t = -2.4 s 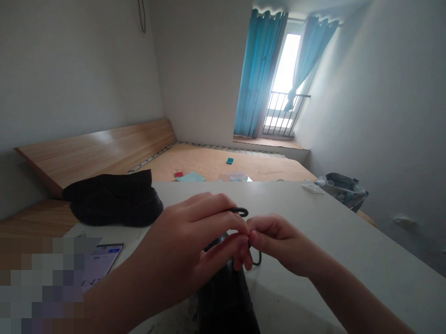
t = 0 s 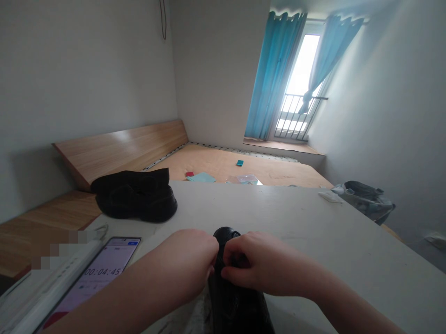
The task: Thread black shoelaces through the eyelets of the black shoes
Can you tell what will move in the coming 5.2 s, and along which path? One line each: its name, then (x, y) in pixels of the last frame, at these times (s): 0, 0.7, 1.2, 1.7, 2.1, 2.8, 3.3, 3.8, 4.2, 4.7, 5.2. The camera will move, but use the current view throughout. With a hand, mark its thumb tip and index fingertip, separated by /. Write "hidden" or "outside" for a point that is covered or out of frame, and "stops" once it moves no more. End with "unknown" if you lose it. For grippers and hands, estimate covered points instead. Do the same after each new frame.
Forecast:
black shoelace: (222, 260) (221, 256) (246, 237) (254, 235) (254, 227) (250, 229) (252, 241) (274, 246) (293, 268) (303, 300) (309, 277)
black leather shoe: (236, 292) (235, 293) (241, 283) (241, 283) (241, 283) (241, 283) (241, 283) (241, 283) (242, 280) (242, 284) (243, 290)
left hand: (208, 263)/(206, 280) (205, 263)/(218, 256) (240, 216)/(240, 229) (252, 209)/(249, 212) (250, 212)/(248, 215) (245, 202)/(239, 206) (249, 204)/(242, 210) (242, 196)/(244, 193) (231, 255)/(240, 257) (236, 244)/(241, 256) unknown
right hand: (228, 273)/(229, 275) (228, 266)/(228, 269) (243, 209)/(243, 215) (262, 195)/(263, 190) (253, 198)/(248, 200) (250, 201)/(241, 214) (244, 205)/(238, 217) (276, 212)/(290, 225) (322, 229)/(339, 264) unknown

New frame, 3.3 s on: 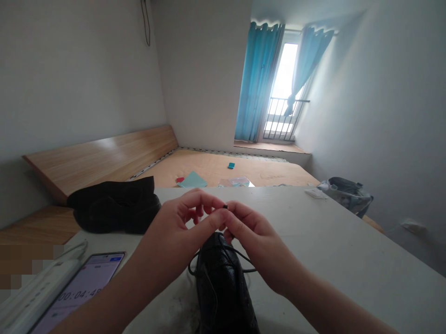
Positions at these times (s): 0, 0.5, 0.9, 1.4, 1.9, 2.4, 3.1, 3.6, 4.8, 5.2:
black shoelace: (230, 247) (257, 249) (264, 270) (261, 302) (267, 279) (243, 225) (246, 218) (229, 257) (224, 271) (221, 271)
black leather shoe: (222, 288) (222, 288) (224, 287) (226, 290) (228, 297) (229, 303) (224, 288) stops
left hand: (226, 210)/(222, 215) (220, 202)/(223, 198) (216, 262)/(225, 262) (220, 250)/(226, 261) unknown
right hand: (221, 212)/(217, 224) (258, 214)/(271, 226) (286, 230)/(306, 262) unknown

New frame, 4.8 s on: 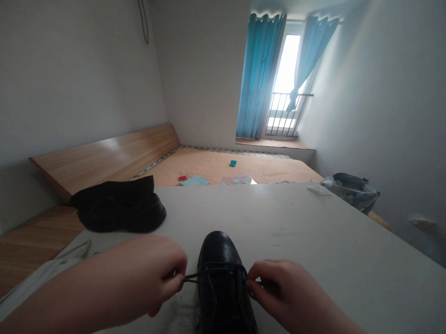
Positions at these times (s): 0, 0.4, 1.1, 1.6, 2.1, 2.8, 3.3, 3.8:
black shoelace: (223, 270) (219, 270) (222, 266) (226, 266) (199, 272) (190, 272) (230, 281) hidden
black leather shoe: (224, 286) (224, 286) (224, 286) (225, 285) (228, 291) (232, 298) outside outside
right hand: (255, 283)/(250, 294) (252, 283)/(243, 282) (242, 302)/(236, 278) (257, 299)/(241, 292) (246, 292)/(234, 284) (251, 286)/(236, 282) (240, 250)/(240, 259) (199, 237)/(210, 212)

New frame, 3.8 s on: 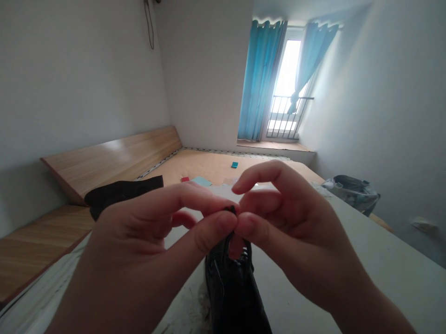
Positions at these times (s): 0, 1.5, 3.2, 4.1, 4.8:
black shoelace: (236, 237) (227, 258) (235, 259) (237, 259) (239, 259)
right hand: (231, 217)/(237, 200) (227, 261)/(249, 278) (267, 278)/(278, 297) (264, 289)/(246, 270) (259, 286)/(247, 291)

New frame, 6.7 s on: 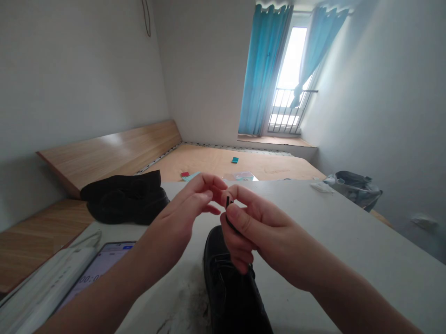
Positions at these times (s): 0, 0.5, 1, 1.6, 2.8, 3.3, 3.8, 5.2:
black shoelace: (231, 223) (230, 287) (256, 261) (249, 227) (228, 228) (229, 230) (233, 278) (242, 276)
black leather shoe: (231, 286) (234, 293) (235, 297) (239, 299) (236, 285) stops

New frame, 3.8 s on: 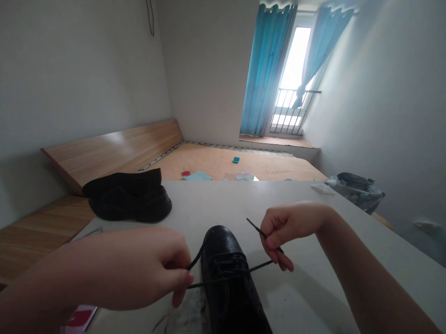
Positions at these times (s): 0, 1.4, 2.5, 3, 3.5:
black shoelace: (230, 276) (239, 273) (244, 265) (243, 267) (235, 266)
left hand: (192, 274)/(172, 298) (224, 272)/(216, 289) (237, 276)/(238, 284) (228, 271)/(241, 272) (219, 267)/(217, 275)
right hand: (264, 246)/(277, 266) (256, 276)/(263, 278) (239, 288)/(244, 288) (234, 291)/(244, 283) (252, 271)/(253, 279)

